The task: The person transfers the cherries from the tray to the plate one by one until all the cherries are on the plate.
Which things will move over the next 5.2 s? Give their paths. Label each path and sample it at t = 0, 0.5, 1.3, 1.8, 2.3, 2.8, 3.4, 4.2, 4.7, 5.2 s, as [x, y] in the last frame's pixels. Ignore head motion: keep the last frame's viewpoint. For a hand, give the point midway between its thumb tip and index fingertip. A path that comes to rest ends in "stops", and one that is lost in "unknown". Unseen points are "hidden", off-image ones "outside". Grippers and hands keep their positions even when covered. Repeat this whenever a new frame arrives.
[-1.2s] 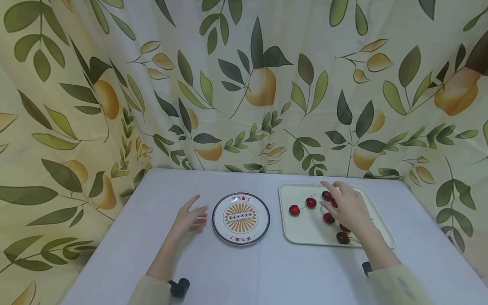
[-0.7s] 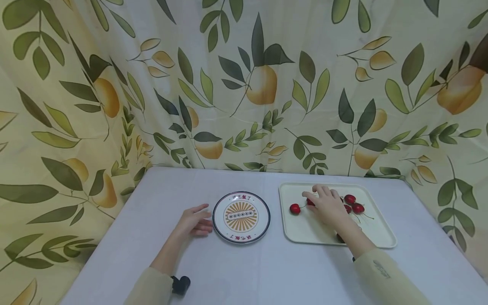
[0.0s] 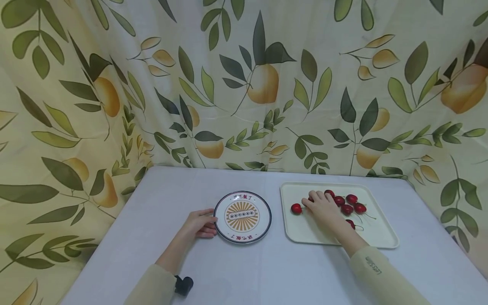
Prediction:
red cherry: [297, 208] [296, 209] [270, 197] [243, 200] [230, 203] stops
right hand: [314, 207] [313, 208] [287, 198] [260, 200] [246, 202] [245, 202] [265, 200] [314, 210] [343, 224] [363, 236]

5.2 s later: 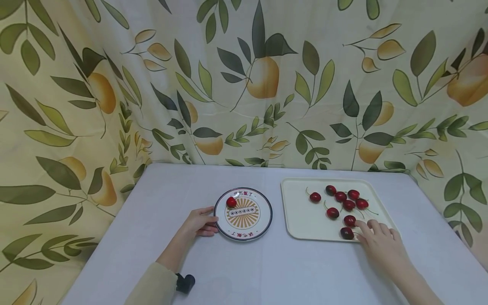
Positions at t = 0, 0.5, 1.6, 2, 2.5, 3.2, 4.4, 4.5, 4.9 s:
dark red cherry: [347, 233] [347, 233] [347, 232] [331, 214] [287, 196] [248, 194] [241, 196] stops
right hand: [365, 233] [366, 236] [362, 232] [347, 218] [302, 198] [262, 192] [257, 194] [258, 193] [275, 197]

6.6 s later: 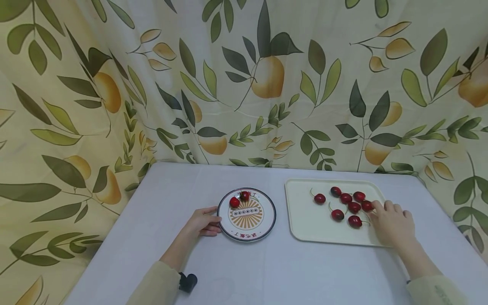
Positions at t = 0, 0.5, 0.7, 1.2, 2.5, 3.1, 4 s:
red cherry: [368, 206] [368, 206] [367, 206] [367, 206] [280, 191] [247, 198] [230, 208]
right hand: [378, 212] [383, 215] [383, 214] [382, 213] [298, 196] [265, 201] [248, 209]

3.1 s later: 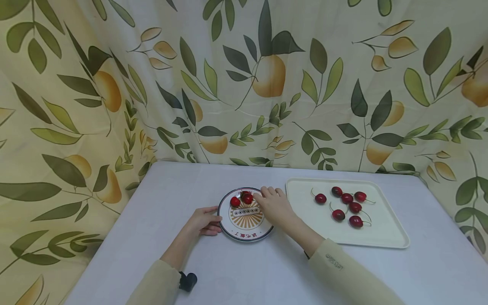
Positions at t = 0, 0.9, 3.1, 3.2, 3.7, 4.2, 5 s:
red cherry: [248, 198] [231, 208] [231, 212] stops
right hand: [266, 201] [248, 209] [299, 208] [304, 209] [330, 212] [359, 216] [371, 223]

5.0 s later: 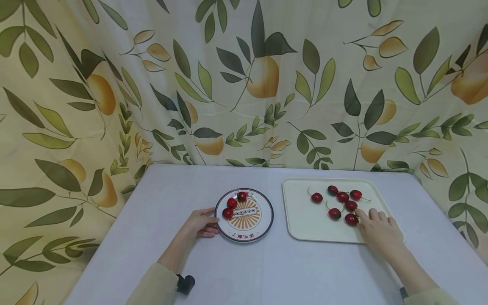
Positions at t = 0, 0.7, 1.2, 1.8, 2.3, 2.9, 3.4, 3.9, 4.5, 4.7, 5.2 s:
red cherry: [352, 219] [352, 220] [352, 220] [343, 210] [312, 201] [273, 198] [252, 201] [243, 202] stops
right hand: [366, 220] [370, 223] [370, 222] [360, 214] [329, 204] [289, 199] [268, 199] [258, 200] [257, 202] [258, 202] [266, 200]

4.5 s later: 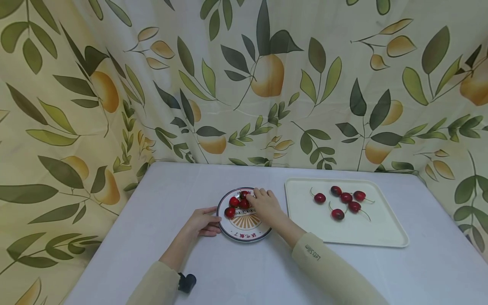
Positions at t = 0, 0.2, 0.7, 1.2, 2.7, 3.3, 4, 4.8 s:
right hand: [260, 202] [260, 201] [269, 200] [286, 200] [351, 210] [375, 215] [372, 213] [371, 214]

